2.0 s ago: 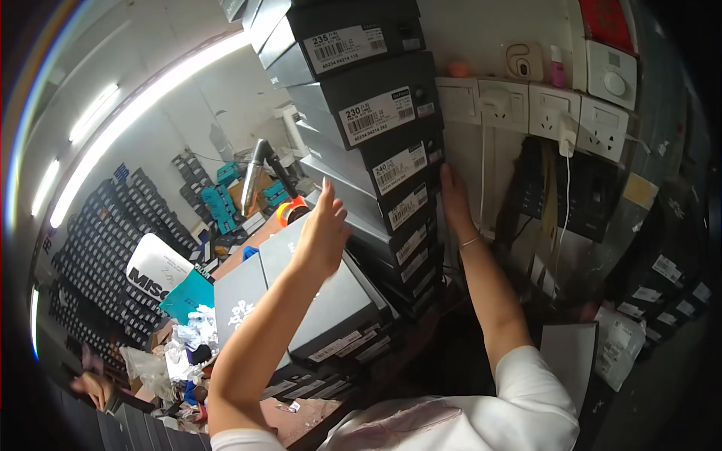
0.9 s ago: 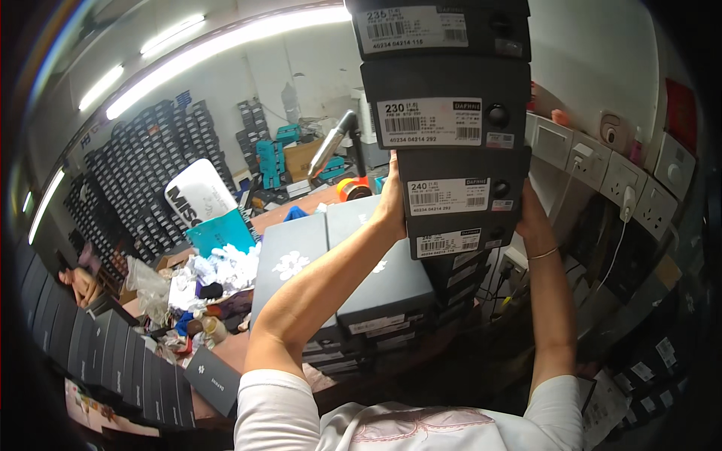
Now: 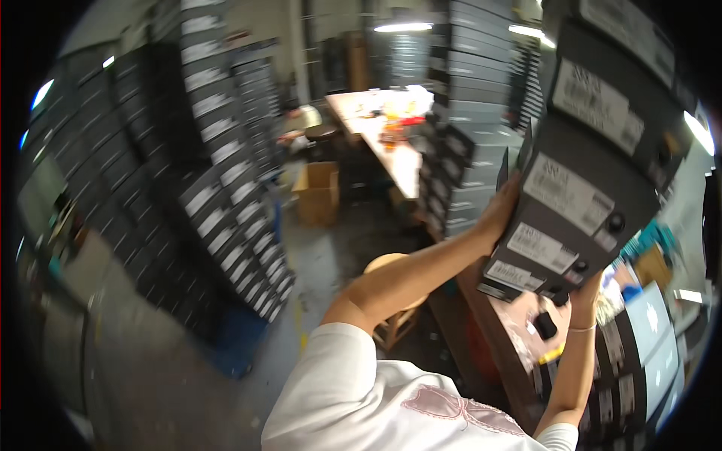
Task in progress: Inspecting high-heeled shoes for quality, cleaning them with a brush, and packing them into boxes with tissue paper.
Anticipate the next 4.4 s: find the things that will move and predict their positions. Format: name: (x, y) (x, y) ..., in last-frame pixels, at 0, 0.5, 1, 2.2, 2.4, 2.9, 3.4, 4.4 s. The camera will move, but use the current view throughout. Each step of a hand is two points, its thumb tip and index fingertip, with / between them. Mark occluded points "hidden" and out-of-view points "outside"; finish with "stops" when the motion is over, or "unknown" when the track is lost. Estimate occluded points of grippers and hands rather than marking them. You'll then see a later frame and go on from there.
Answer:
stack of dark grey shoe boxes: (581, 169) (371, 142) (231, 229) (236, 288) (237, 286) (211, 290) stops
left hand: (515, 179)/(533, 195) (320, 270)/(314, 258) (225, 339)/(210, 331) (254, 345)/(248, 346) (250, 341)/(248, 342) (219, 322)/(221, 326) (222, 332)/(236, 340) (207, 333)/(214, 348)
right hand: (598, 255)/(587, 240) (414, 245)/(396, 247) (283, 274)/(275, 281) (257, 310)/(258, 316) (263, 313)/(263, 319) (263, 295)/(262, 303) (277, 295)/(283, 302) (284, 317)/(286, 322)

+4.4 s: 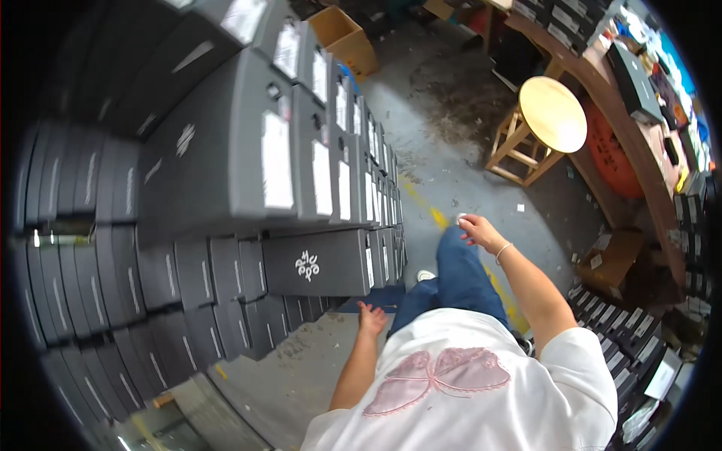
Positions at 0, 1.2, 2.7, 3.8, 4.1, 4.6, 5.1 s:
left hand: (356, 299)/(368, 304) (466, 238)/(461, 237) unknown
right hand: (461, 220)/(458, 222) (525, 281)/(524, 277) (678, 282)/(679, 273) unknown

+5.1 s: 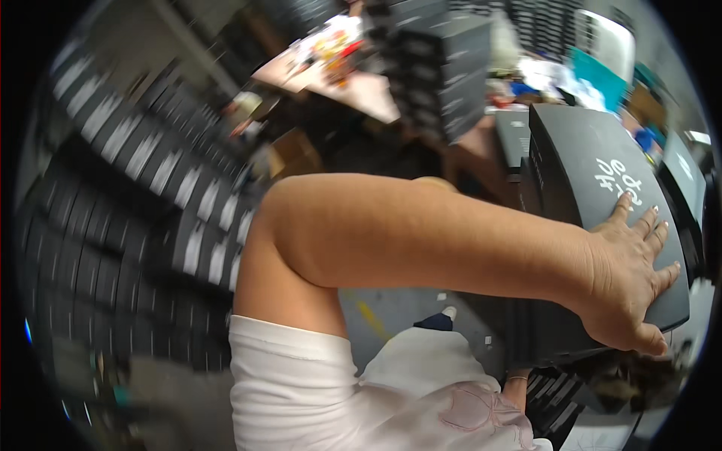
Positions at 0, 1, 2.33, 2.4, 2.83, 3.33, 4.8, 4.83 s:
stack of dark grey shoe boxes: (587, 237) (166, 317) hidden hidden hidden hidden hidden hidden
left hand: (652, 344)/(670, 261) (152, 324)/(131, 284) (396, 313)/(408, 295) (437, 295)/(449, 281) (580, 208)/(576, 217) (609, 199)/(606, 211) (514, 168)/(504, 182) (517, 170)/(507, 184)

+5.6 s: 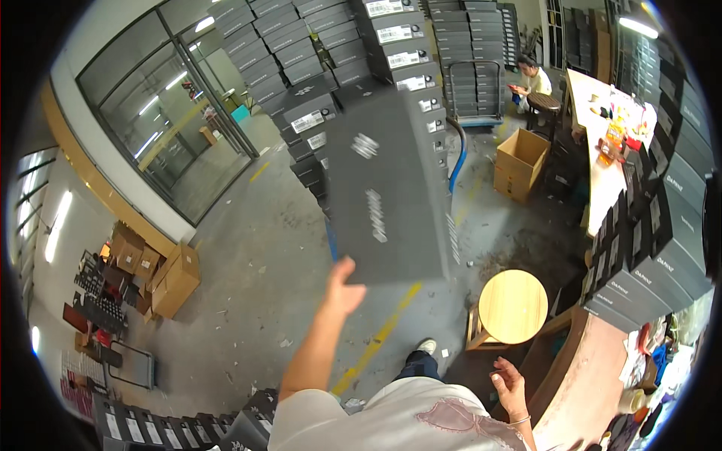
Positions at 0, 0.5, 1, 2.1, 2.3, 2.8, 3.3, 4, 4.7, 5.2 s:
grey Daphne shoe box: (386, 189) (293, 97) (293, 97) hidden hidden hidden hidden hidden hidden hidden
grey shoe box base: hidden hidden (672, 233) (581, 398) (574, 398) (573, 396) (578, 413) (579, 421) stops
grey shoe box lid: hidden hidden (687, 218) (588, 400) (575, 400) (572, 396) (576, 412) (616, 354) stops
black high-heeled shoe: hidden hidden hidden hidden hidden hidden hidden (609, 416) (609, 422) (599, 428)
white tissue paper sheet: hidden hidden hidden hidden hidden hidden hidden (571, 414) (605, 388) (620, 382)
left hand: (349, 258)/(356, 252) (265, 95)/(273, 108) (259, 107)/(258, 105) (584, 357)/(577, 365) (581, 377)/(581, 377) (578, 377)/(576, 377) (593, 381)/(585, 384) (599, 384)/(616, 384) (560, 406)/(572, 413) (568, 402)/(575, 409)
right hand: (494, 376)/(500, 360) (438, 329)/(446, 320) (515, 293)/(529, 284) (526, 419)/(563, 407) (541, 435)/(557, 447) outside (562, 433)/(546, 428) (560, 429)/(568, 436) (601, 401)/(608, 404) (582, 446)/(584, 443)

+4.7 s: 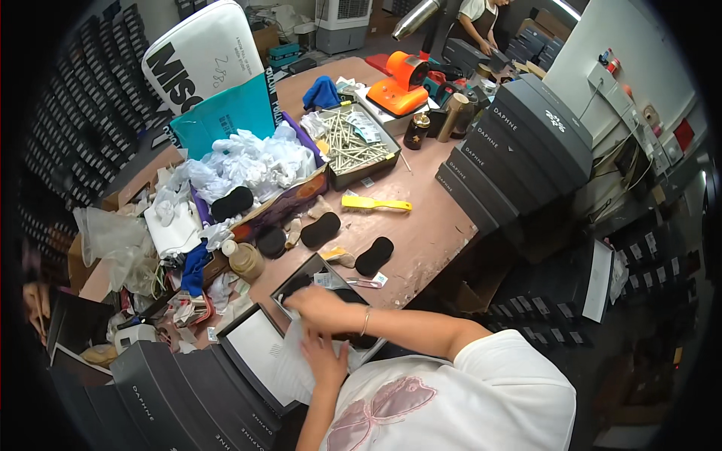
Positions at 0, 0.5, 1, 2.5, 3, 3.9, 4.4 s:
black high-heeled shoe: (300, 289) (306, 281) (327, 369) (311, 345) (312, 348) (315, 342) (316, 354)
white tissue paper sheet: (302, 347) (293, 356) (262, 381) stops
crumpled white tissue wad: hidden hidden hidden (294, 334) (306, 283) stops
left hand: (350, 345)/(337, 327) (339, 345)/(330, 328) (297, 319)/(336, 319) (290, 346)/(317, 335) (286, 349)/(313, 334) (292, 346)/(315, 331) (309, 347)/(327, 345)
right hand: (303, 325)/(293, 312) (333, 273)/(326, 271) (321, 328)/(311, 326) (318, 321)/(304, 307) (314, 317)/(308, 308) (331, 354)/(329, 350) (342, 304)/(337, 294)

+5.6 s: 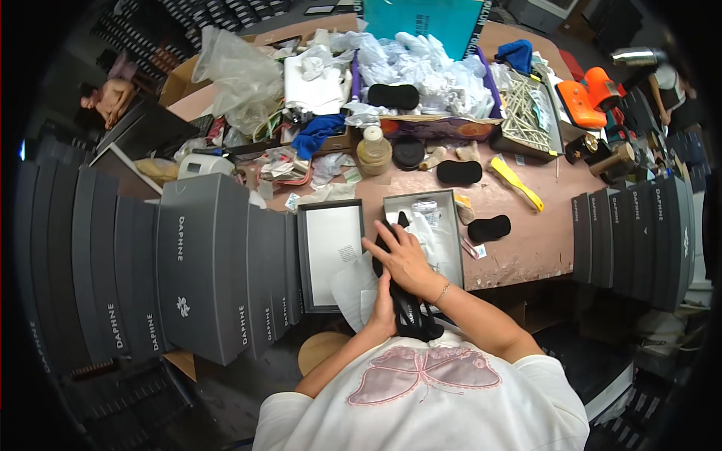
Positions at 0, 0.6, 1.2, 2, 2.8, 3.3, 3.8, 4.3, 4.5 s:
black high-heeled shoe: (406, 288) (389, 279) (384, 277) (360, 263) (337, 265) stops
black high-heeled shoe: (446, 294) (446, 294) (446, 294) (426, 273) (421, 285) (397, 287) (412, 300) (405, 289) (388, 283)
crumpled white tissue wad: (425, 210) (418, 208) (386, 278) (360, 241) hidden hidden hidden hidden hidden
crumpled white tissue wad: (425, 237) (425, 237) (425, 237) (425, 237) (425, 237) (431, 223) (434, 236) (412, 214) (409, 214)
left hand: (383, 265)/(413, 267) (368, 262)/(401, 272) (366, 258)/(387, 261) (357, 255)/(360, 256) (386, 253)/(404, 246) (358, 257)/(395, 264) (371, 266)/(402, 264) (371, 263)/(401, 280) (365, 261)/(399, 274)
right hand: (389, 258)/(368, 234) (420, 216)/(417, 211) (399, 283)/(396, 265) (421, 277)/(428, 252) (412, 264)/(415, 238) (422, 244)/(422, 236) (403, 281)/(399, 274) (414, 211)/(417, 206) (418, 224)/(415, 216)

